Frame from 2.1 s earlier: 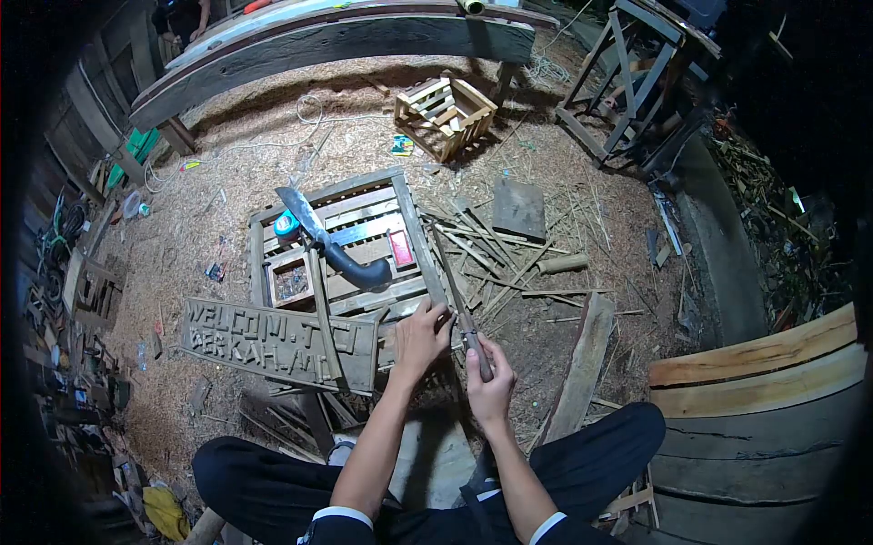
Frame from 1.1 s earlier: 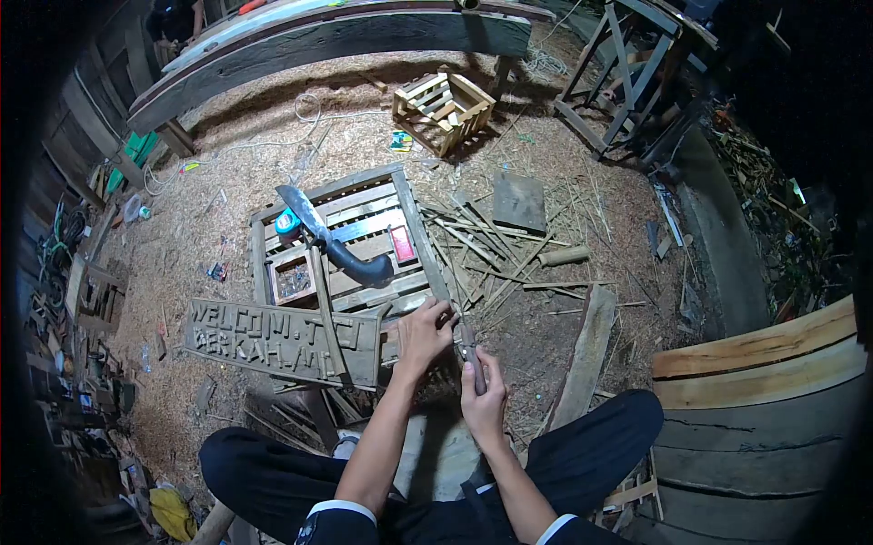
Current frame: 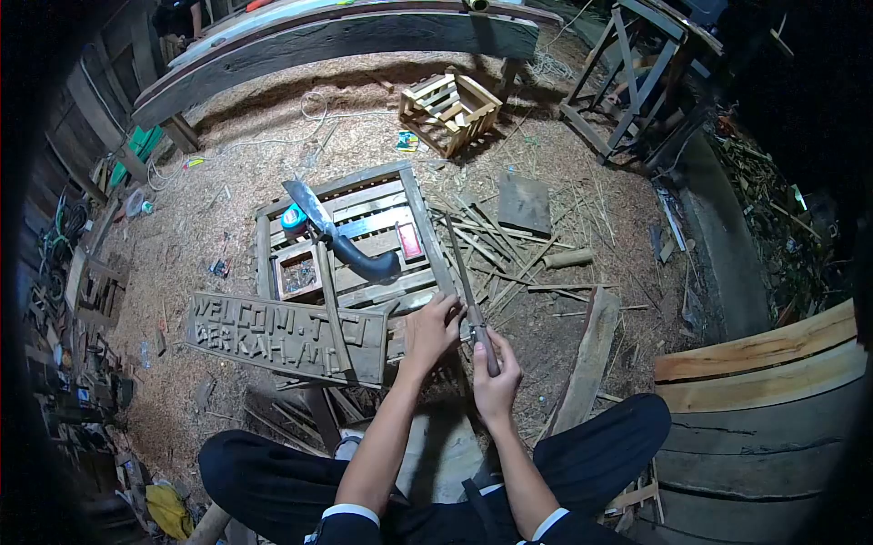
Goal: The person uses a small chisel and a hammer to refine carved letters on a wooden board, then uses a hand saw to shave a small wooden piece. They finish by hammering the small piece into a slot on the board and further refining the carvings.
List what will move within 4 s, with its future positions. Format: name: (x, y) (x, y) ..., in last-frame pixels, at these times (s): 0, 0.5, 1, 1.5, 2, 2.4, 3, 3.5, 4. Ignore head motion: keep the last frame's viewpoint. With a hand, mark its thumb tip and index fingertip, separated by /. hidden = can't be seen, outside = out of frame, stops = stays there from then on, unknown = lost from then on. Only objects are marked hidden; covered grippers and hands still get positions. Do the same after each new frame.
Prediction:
hand saw with brown handle: (469, 297) (471, 295) (468, 296) (489, 353) (478, 321) (469, 296) (503, 323) (471, 303) (486, 350)
right hand: (479, 341)/(485, 327) (483, 339)/(489, 325) (478, 339)/(485, 325) (501, 407)/(510, 388) unknown

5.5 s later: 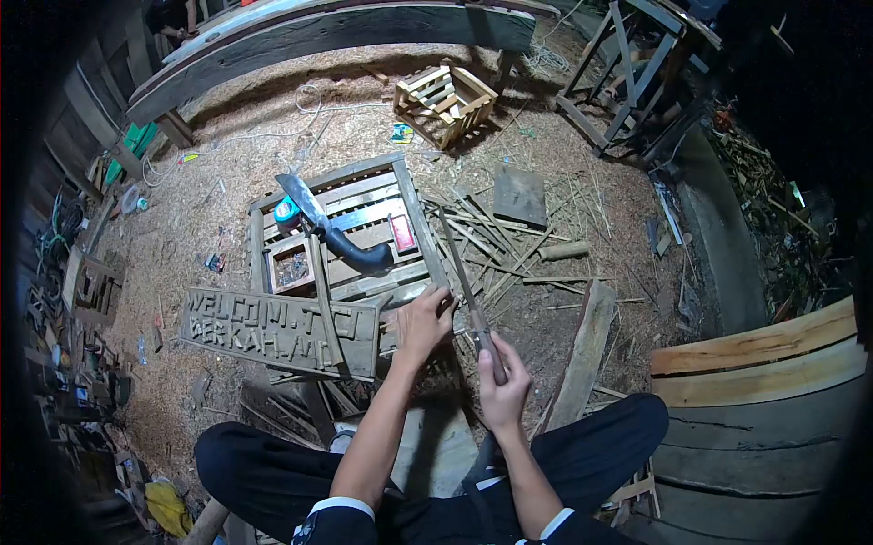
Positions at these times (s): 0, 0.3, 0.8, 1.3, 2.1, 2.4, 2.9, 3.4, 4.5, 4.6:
hand saw with brown handle: (471, 300) (463, 292) (463, 306) (463, 308) (466, 304) (460, 307) (485, 323) (405, 273) (397, 268) (397, 268)
small bamboo piece: (453, 301) (453, 300) (453, 301) (452, 303) (452, 301) (449, 302) (456, 294) (372, 311) (343, 347) (344, 342)
left hand: (452, 298)/(447, 293) (453, 300)/(446, 294) (451, 302)/(448, 294) (449, 304)/(449, 295) (452, 301)/(447, 291) (450, 302)/(447, 293) (455, 293)/(449, 289) (356, 321)/(356, 304) (332, 351)/(333, 339) (336, 344)/(337, 335)
right hand: (484, 349)/(493, 331) (473, 334)/(480, 319) (466, 345)/(476, 329) (466, 352)/(475, 336) (477, 350)/(485, 332) (470, 345)/(480, 329) (495, 379)/(507, 356) (405, 325)/(410, 301) (345, 345)/(353, 348) (347, 339)/(355, 342)

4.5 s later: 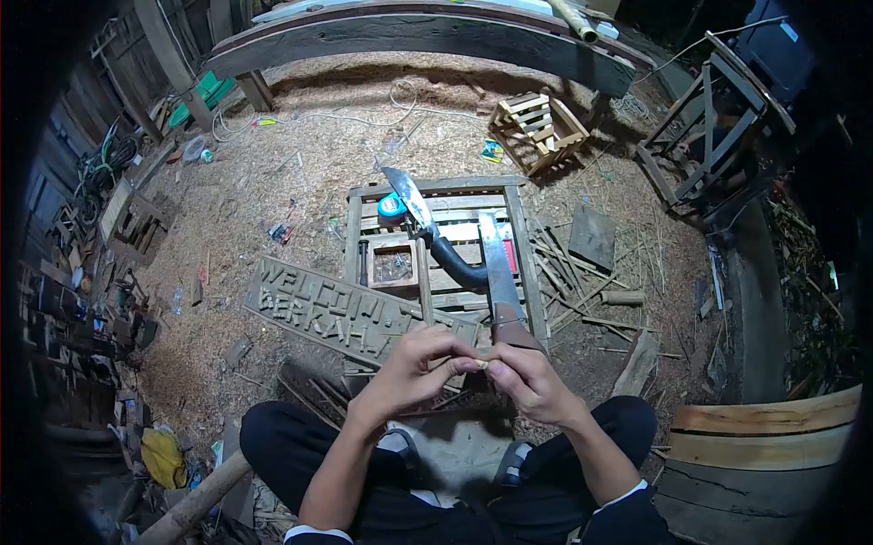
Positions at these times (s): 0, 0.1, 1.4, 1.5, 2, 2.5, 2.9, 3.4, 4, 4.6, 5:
small bamboo piece: (482, 364) (481, 358) (463, 321) (460, 323) (458, 330) (472, 324) (464, 334) (481, 326) (481, 308) (489, 298) (478, 327)
left hand: (469, 366)/(471, 355) (471, 359)/(472, 351) (446, 330)/(456, 314) (442, 331)/(453, 317) (437, 342)/(449, 327) (459, 331)/(460, 321) (453, 345)/(455, 335) (471, 327)/(470, 319) (478, 303)/(473, 308) (475, 306)/(486, 285) (444, 344)/(424, 315)
right hand: (489, 363)/(488, 366) (490, 357)/(488, 360) (468, 324)/(478, 328) (467, 324)/(474, 326) (462, 336)/(469, 339) (479, 325)/(482, 333) (473, 338)/(472, 339) (487, 319)/(486, 332) (455, 361)/(447, 384) (496, 301)/(491, 299) (483, 330)/(481, 322)

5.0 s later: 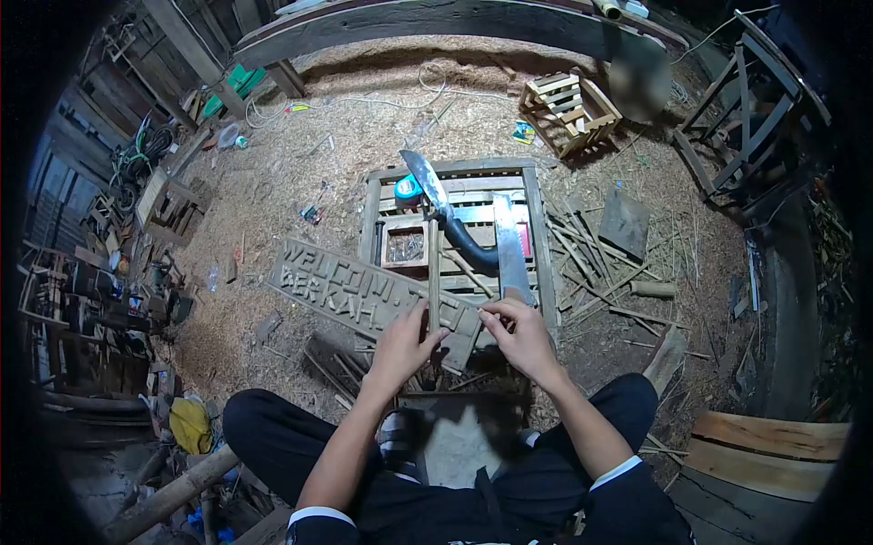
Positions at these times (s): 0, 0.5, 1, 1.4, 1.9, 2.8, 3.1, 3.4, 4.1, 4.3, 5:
small bamboo piece: (479, 311) (479, 312) (427, 337) (431, 335) (442, 338) stops
hammer with wooden handle: (434, 277) (449, 269) (468, 261) stops
left hand: (446, 326)/(429, 296) (483, 331)/(462, 294) (411, 360)/(415, 291) (412, 354)/(431, 280) (431, 359)/(428, 280) (430, 338)/(431, 323) (436, 339)/(433, 329) (433, 337)/(432, 329) (414, 324)/(417, 312) (421, 331)/(424, 320) (424, 339)/(427, 325)
right hand: (482, 314)/(483, 306) (481, 319)/(479, 305) (432, 338)/(430, 329) (435, 340)/(434, 326) (446, 337)/(446, 328) (451, 338)/(451, 328) (447, 337)/(451, 328) (449, 346)/(453, 335) (453, 336)/(451, 325) (447, 341)/(445, 332) (454, 339)/(453, 326)

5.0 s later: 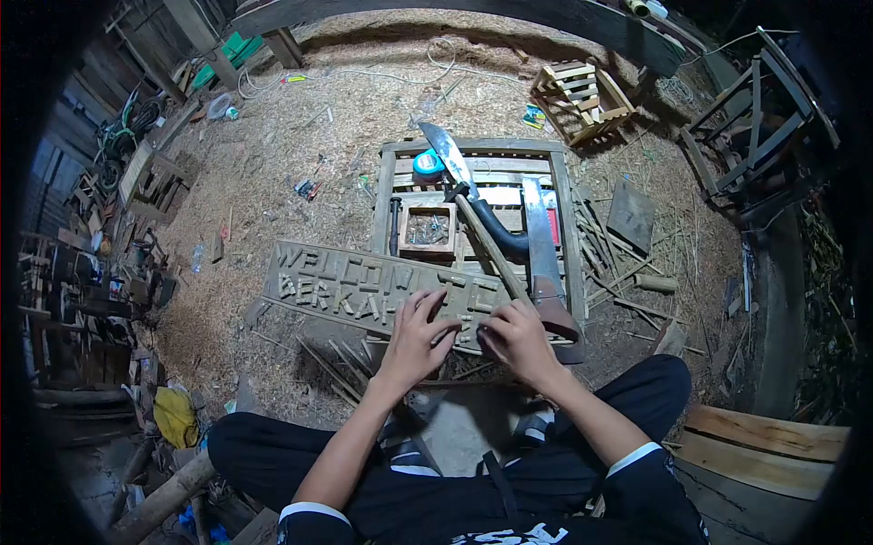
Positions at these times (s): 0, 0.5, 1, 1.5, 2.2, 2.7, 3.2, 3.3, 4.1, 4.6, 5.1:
right hand: (485, 332)/(485, 319) (474, 336)/(475, 325) (471, 329)/(473, 321) (475, 332)/(468, 321) (474, 333)/(470, 320) (505, 327)/(505, 314) (515, 315)/(514, 305) (514, 317)/(514, 305) (482, 337)/(481, 327) (478, 335)/(476, 324) (479, 330)/(478, 319)

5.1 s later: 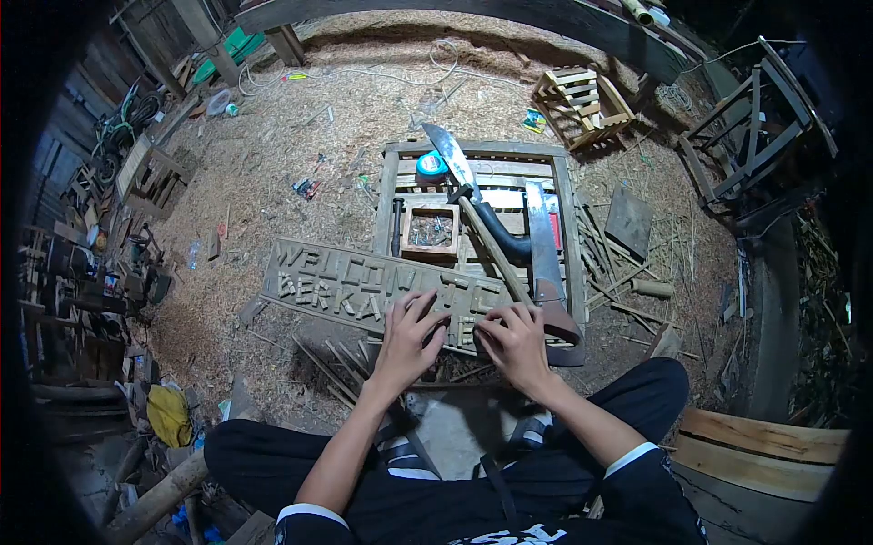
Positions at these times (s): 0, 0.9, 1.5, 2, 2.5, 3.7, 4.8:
hammer with wooden handle: (492, 248) (485, 235) (479, 232) (477, 231) (478, 231) (494, 244) (508, 297)
left hand: (440, 328)/(446, 309) (427, 248)/(425, 238) (435, 232)/(432, 229) (436, 232)/(432, 230) (433, 237)/(433, 223) (425, 259)/(423, 251) (454, 325)/(451, 317)
right hand: (482, 332)/(481, 322) (487, 270)/(488, 248) (487, 256)/(483, 229) (484, 252)/(481, 230) (485, 254)/(482, 228) (496, 269)/(511, 223) (505, 313)/(512, 272)

